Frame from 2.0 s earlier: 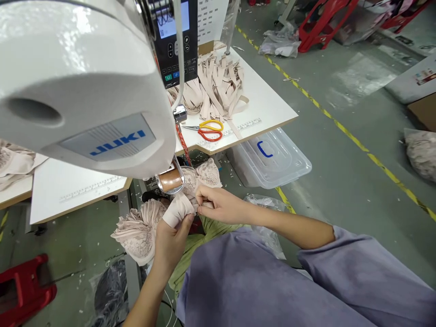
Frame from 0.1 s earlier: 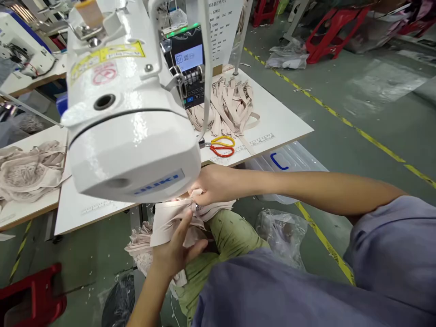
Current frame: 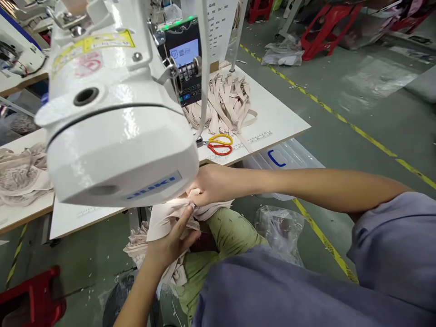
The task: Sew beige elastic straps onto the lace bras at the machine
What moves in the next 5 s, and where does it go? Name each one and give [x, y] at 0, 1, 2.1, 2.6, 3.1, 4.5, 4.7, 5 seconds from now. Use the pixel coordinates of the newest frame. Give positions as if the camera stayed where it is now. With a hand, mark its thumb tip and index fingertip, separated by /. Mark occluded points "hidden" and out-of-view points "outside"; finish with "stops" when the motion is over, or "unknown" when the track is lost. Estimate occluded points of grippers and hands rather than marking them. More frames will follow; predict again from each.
beige lace bra: [183, 213] [187, 207] [210, 206] [209, 200] [204, 202] [212, 202] [209, 210] [205, 207]
left hand: [191, 232]/[189, 210] [192, 221]/[190, 199] [193, 216]/[181, 197] [194, 216]/[183, 201] [190, 217]/[179, 198] [207, 223]/[211, 239] [200, 222]/[207, 233] [198, 225]/[205, 237]
right hand: [194, 199]/[200, 201] [196, 194]/[191, 195] unknown

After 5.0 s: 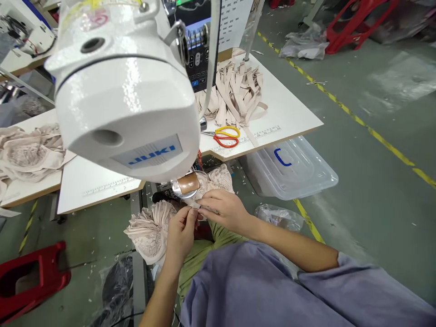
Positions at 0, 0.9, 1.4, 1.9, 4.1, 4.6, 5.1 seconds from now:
beige lace bra: [204, 193] [204, 195] [207, 191] [202, 193] [188, 193] [192, 193] [193, 192]
red and yellow scissors: [223, 136] [238, 186] [217, 216] [216, 222] [228, 130] stops
left hand: [196, 209]/[201, 221] [183, 206]/[188, 212] [187, 208]/[191, 215] [182, 209]/[184, 220] [203, 212]/[189, 190] [192, 205]/[186, 184] [190, 204]/[185, 182]
right hand: [201, 211]/[196, 207] [238, 187]/[233, 178] [222, 221]/[214, 211] [223, 231]/[213, 215] [195, 171]/[194, 172] [185, 158]/[182, 161] [186, 157]/[182, 160]

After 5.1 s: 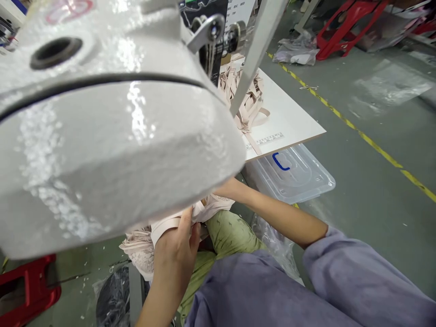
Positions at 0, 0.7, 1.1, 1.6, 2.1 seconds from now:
beige lace bra: [198, 212] [197, 207] [198, 207] [202, 204] [219, 210]
left hand: [195, 224]/[189, 200] [193, 230]/[186, 206] [198, 227]/[190, 204] [205, 229]/[192, 199] [243, 254]/[216, 221]
right hand: [190, 172]/[184, 176] [196, 171]/[194, 169] [207, 177]/[204, 179] [212, 191]/[209, 194] [222, 216]/[219, 217]

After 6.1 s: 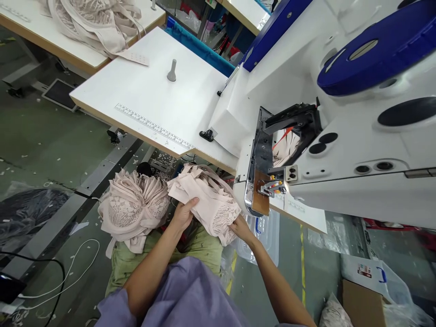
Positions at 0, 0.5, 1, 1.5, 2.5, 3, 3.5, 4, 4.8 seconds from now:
beige lace bra: [210, 205] [207, 207] [255, 224] hidden hidden hidden hidden hidden hidden
beige lace bra: [127, 215] [127, 210] [202, 248] [255, 246] [265, 259] [266, 269] [267, 279] [267, 290] [279, 252]
beige elastic strap: hidden hidden hidden [349, 170] [322, 268] [304, 251] hidden hidden hidden
left hand: [198, 199]/[197, 192] [155, 209]/[150, 214] [217, 250]/[208, 261] [281, 227]/[265, 225] [307, 282]/[277, 288] unknown
right hand: [226, 221]/[223, 219] [220, 213]/[223, 205] [224, 293]/[225, 284] [334, 182]/[331, 181] [367, 279]/[346, 265] [358, 271]/[355, 266] outside outside unknown

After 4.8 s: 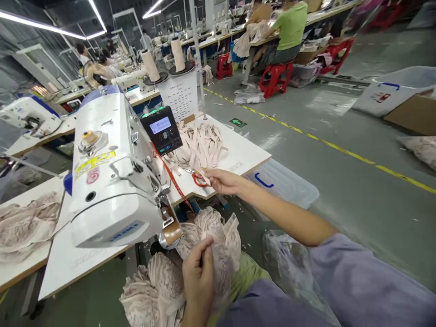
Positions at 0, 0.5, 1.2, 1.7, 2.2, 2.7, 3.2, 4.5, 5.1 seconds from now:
beige lace bra: [219, 253] [191, 247] [183, 260] [185, 260] [186, 263] [185, 260] [186, 249] stops
beige elastic strap: hidden [181, 208] hidden hidden hidden hidden [186, 187] [170, 220] [169, 220]
left hand: [206, 249]/[210, 240] [170, 244]/[170, 231] [169, 247]/[170, 233] [172, 244]/[178, 235] [169, 242]/[175, 232] [170, 242]/[175, 231] [167, 247]/[172, 238] [169, 246]/[169, 235] [166, 243]/[167, 231]

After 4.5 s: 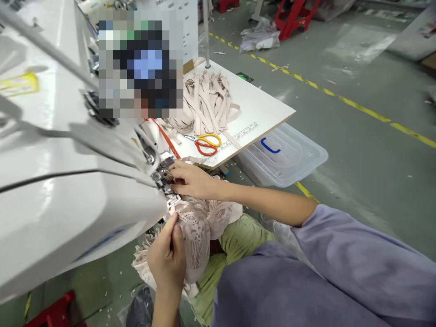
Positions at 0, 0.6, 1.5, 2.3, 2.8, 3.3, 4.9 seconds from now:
beige lace bra: [199, 229] [196, 230] [195, 226] [196, 225] [206, 243] [228, 221] hidden
beige elastic strap: [173, 199] [172, 199] [170, 199] [173, 199] [174, 209] hidden hidden
left hand: [175, 229]/[175, 215] [171, 225]/[171, 211] [165, 226]/[162, 219] [170, 219]/[166, 218] [192, 232]/[196, 227] [201, 255]/[200, 263] unknown

